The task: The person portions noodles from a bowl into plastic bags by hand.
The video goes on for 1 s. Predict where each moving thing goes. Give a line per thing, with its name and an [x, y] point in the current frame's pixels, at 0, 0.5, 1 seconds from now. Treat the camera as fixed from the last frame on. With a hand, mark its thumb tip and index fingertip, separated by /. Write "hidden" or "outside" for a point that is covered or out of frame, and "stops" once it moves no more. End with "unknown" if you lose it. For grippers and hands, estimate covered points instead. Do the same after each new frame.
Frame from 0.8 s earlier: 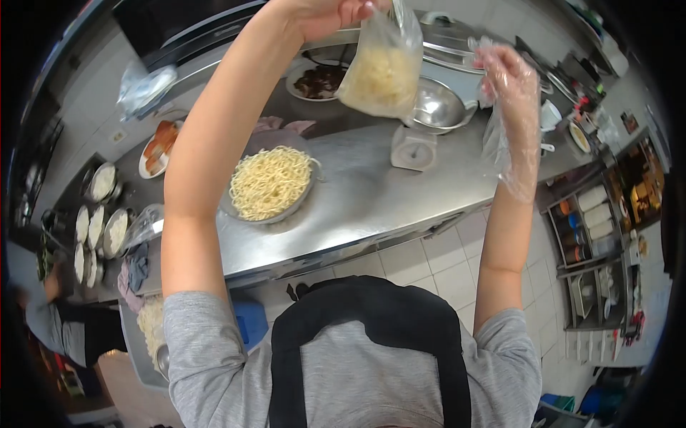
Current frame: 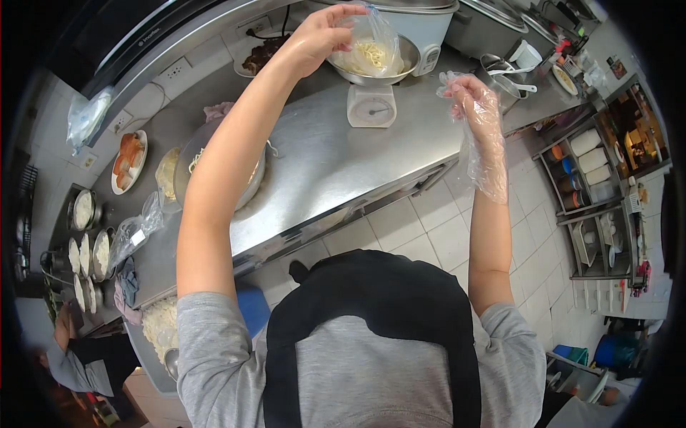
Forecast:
clear plastic bag of noodles: [372, 47] [371, 52] [216, 70]
left hand: [344, 38]/[361, 10] [355, 44]/[371, 22] [162, 19]/outside
right hand: [452, 82]/[449, 83] [447, 83]/[444, 80] [261, 131]/[261, 120]

